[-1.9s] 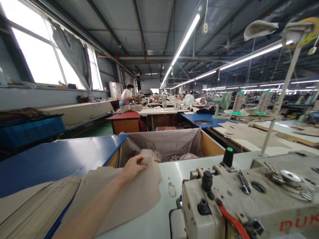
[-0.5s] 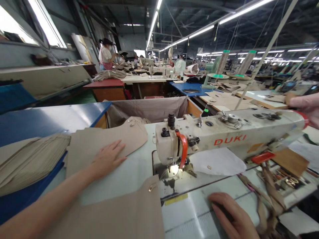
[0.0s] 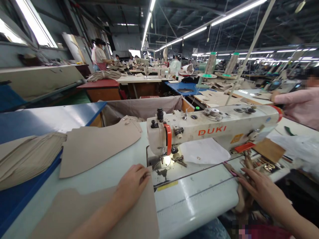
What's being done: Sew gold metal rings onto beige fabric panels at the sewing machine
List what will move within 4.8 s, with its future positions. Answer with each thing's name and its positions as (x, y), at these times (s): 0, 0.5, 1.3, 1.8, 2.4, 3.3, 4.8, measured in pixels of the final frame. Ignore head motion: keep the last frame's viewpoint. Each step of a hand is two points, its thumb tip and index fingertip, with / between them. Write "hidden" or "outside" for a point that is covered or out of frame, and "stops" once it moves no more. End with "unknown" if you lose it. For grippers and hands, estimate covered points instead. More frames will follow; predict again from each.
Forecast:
beige fabric panel: (102, 216) (103, 223) (103, 223) (84, 231) (77, 226) outside outside
pink thread snips: (232, 170) (232, 170) (240, 176) (163, 183) (156, 176) (168, 182) (173, 199)
gold ring with fabric tab: hidden hidden hidden hidden hidden (158, 181) (166, 179)
twisted brown fabric strap: (247, 189) (247, 189) (252, 197) (234, 205) (220, 189) (234, 211) (235, 216)
left hand: (148, 176)/(150, 177) (141, 175)/(148, 175) (146, 172)/(147, 173) (144, 174)/(147, 175) (144, 174)/(147, 175) (155, 184)/(157, 187) (166, 183)/(167, 185)
right hand: (239, 177)/(241, 170) (239, 170)/(239, 170) (250, 182)/(246, 184) (162, 177)/(158, 190) (155, 172)/(154, 181) (154, 190)/(163, 195) (178, 193)/(170, 209)

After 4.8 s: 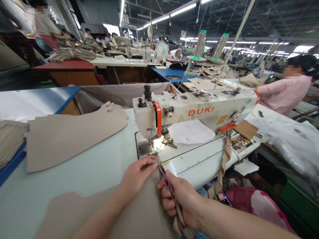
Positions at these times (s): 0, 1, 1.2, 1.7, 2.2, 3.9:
beige fabric panel: (110, 216) (113, 211) (112, 210) (119, 208) (117, 206) (82, 227)
pink thread snips: (164, 178) (162, 168) (163, 166) (168, 158) (202, 159) (159, 201)
gold ring with fabric tab: (157, 160) hidden hidden hidden hidden (55, 175)
twisted brown fabric strap: (219, 181) (215, 176) (216, 175) (226, 170) (229, 162) (227, 169)
left hand: (156, 165)/(157, 167) (153, 161)/(155, 164) (152, 161)/(155, 163) (151, 161)/(153, 160) (147, 160)/(149, 160) (107, 187)/(111, 175)
right hand: (168, 172)/(161, 186) (163, 166)/(161, 181) (167, 162)/(162, 176) (161, 166)/(162, 164) (196, 161)/(198, 165) (145, 210)/(147, 209)

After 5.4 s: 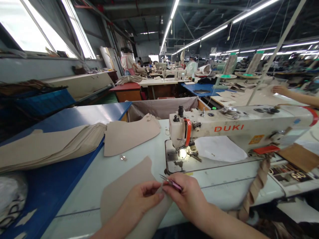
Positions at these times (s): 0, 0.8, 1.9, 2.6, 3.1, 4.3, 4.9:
beige fabric panel: (135, 199) (136, 200) (139, 204) (142, 204) (143, 205) (138, 198) (154, 199)
pink thread snips: (172, 184) (174, 183) (175, 193) (173, 192) (175, 185) (192, 186) (211, 174)
twisted brown fabric strap: (255, 189) (257, 187) (260, 190) (260, 190) (259, 191) (266, 191) (276, 188)
left hand: (168, 195)/(169, 193) (170, 196)/(172, 197) (167, 200)/(167, 197) (167, 201)/(167, 199) (167, 199)/(169, 197) (187, 195)/(182, 195) (191, 175)/(189, 178)
right hand: (165, 188)/(166, 192) (168, 187)/(168, 191) (177, 198)/(184, 197) (173, 198)/(182, 195) (179, 188)/(182, 192) (184, 185)/(186, 193) (193, 177)/(197, 180)

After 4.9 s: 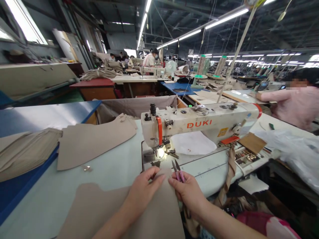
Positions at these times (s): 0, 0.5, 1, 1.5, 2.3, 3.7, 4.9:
beige fabric panel: (122, 212) (127, 219) (124, 220) (125, 219) (114, 229) (88, 218) (96, 199)
pink thread snips: (178, 173) (179, 179) (181, 176) (171, 179) (232, 158) (232, 149) (232, 149)
gold ring with fabric tab: (88, 169) (88, 169) (88, 169) (88, 169) (88, 169) (80, 171) (144, 189)
twisted brown fabric strap: (229, 176) (228, 174) (229, 174) (229, 173) (233, 173) (234, 170) (234, 170)
left hand: (165, 176)/(164, 179) (165, 178)/(162, 188) (160, 175)/(157, 186) (160, 178)/(158, 187) (145, 178)/(144, 188) (84, 169)/(86, 170) (144, 188)/(142, 187)
right hand: (167, 177)/(173, 180) (171, 178)/(169, 182) (173, 178)/(178, 187) (169, 179)/(166, 185) (233, 163)/(234, 160) (150, 192)/(143, 185) (141, 186)/(146, 187)

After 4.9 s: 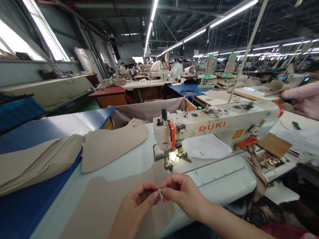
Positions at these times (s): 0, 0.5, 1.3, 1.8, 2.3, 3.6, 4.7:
beige fabric panel: (117, 202) (117, 202) (117, 202) (117, 202) (121, 208) (126, 208) (128, 205)
gold ring with fabric tab: (160, 193) (160, 192) (164, 196) (165, 197) (168, 178) (171, 178) hidden
left hand: (160, 192)/(158, 190) (158, 197)/(154, 194) (162, 201)/(163, 198) (163, 201)/(166, 199) (160, 175)/(161, 164) (166, 171)/(168, 175) (167, 171)/(168, 173)
right hand: (158, 190)/(162, 191) (164, 201)/(163, 198) (166, 199)/(166, 196) (170, 198)/(166, 203) (172, 177)/(171, 179) (178, 192)/(173, 189) (169, 190)/(169, 191)

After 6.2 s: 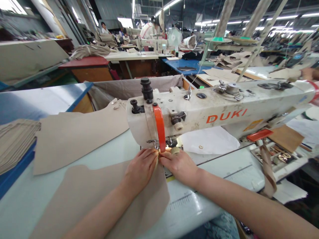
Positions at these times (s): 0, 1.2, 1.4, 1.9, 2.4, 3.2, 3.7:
beige fabric panel: (105, 198) (105, 206) (104, 206) (100, 207) (104, 205) (103, 207) (104, 209)
right hand: (161, 163)/(161, 163) (162, 165)/(161, 163) (162, 164)/(161, 163) (162, 163)/(161, 162) (167, 155)/(164, 158) (175, 140)/(181, 147) (166, 157)/(165, 161)

